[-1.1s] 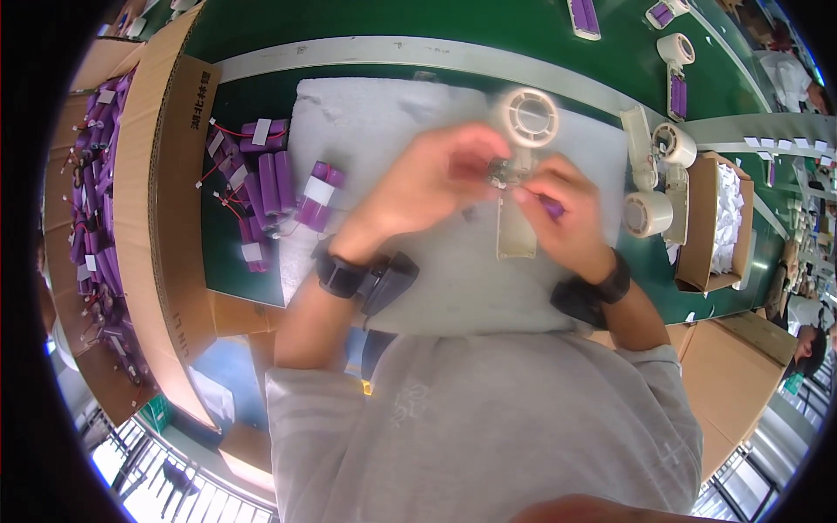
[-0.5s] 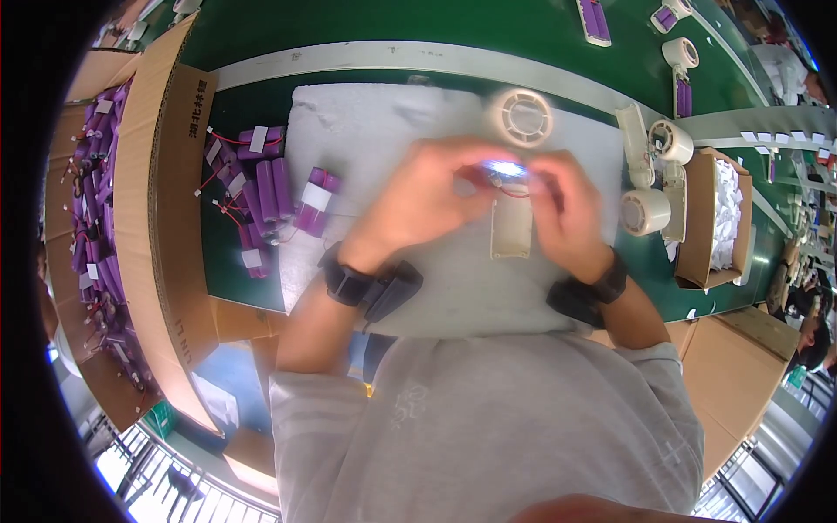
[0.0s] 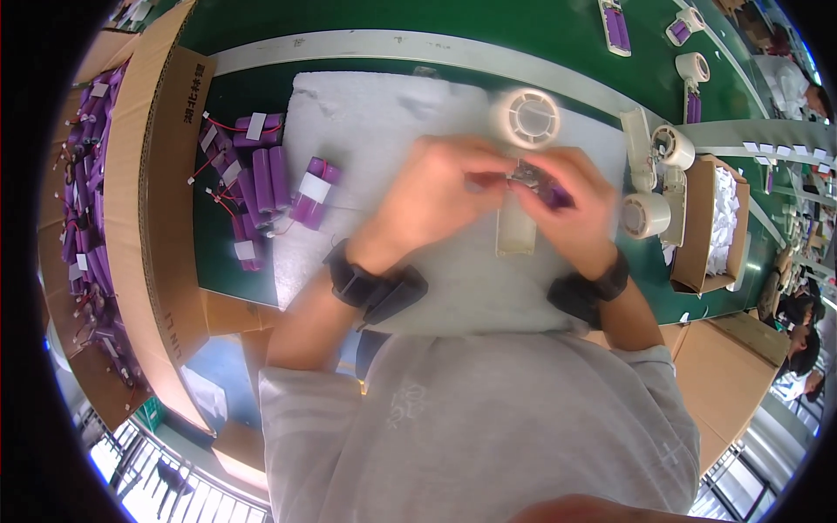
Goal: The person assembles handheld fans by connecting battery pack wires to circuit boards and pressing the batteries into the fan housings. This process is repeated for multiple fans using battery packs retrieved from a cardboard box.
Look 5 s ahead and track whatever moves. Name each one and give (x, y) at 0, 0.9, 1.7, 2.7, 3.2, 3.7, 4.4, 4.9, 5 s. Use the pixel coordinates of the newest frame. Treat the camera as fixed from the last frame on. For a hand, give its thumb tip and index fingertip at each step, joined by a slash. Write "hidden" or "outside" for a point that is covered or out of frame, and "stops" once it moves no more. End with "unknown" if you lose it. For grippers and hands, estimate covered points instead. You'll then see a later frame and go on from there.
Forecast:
white handheld fan housing with circuit board: (522, 162) (523, 164) (520, 160) (531, 153) (533, 151) (531, 151) (498, 144) (495, 152) (497, 151)
purple battery pack: (556, 195) (558, 199) (563, 210) (566, 183) (568, 182) (566, 182) (543, 168) (535, 184) (537, 184)
left hand: (495, 186)/(516, 160) (497, 189)/(517, 161) (495, 177)/(527, 164) (513, 177)/(540, 159) (517, 174)/(542, 155) (514, 174)/(539, 156) (478, 174)/(506, 153) stops
right hand: (520, 185)/(528, 154) (523, 186)/(529, 170) (545, 214)/(541, 158) (575, 201)/(576, 189) (581, 197)/(583, 188) (579, 194)/(586, 187) (556, 191)/(556, 153) (539, 201)/(532, 165) (538, 199)/(530, 162)

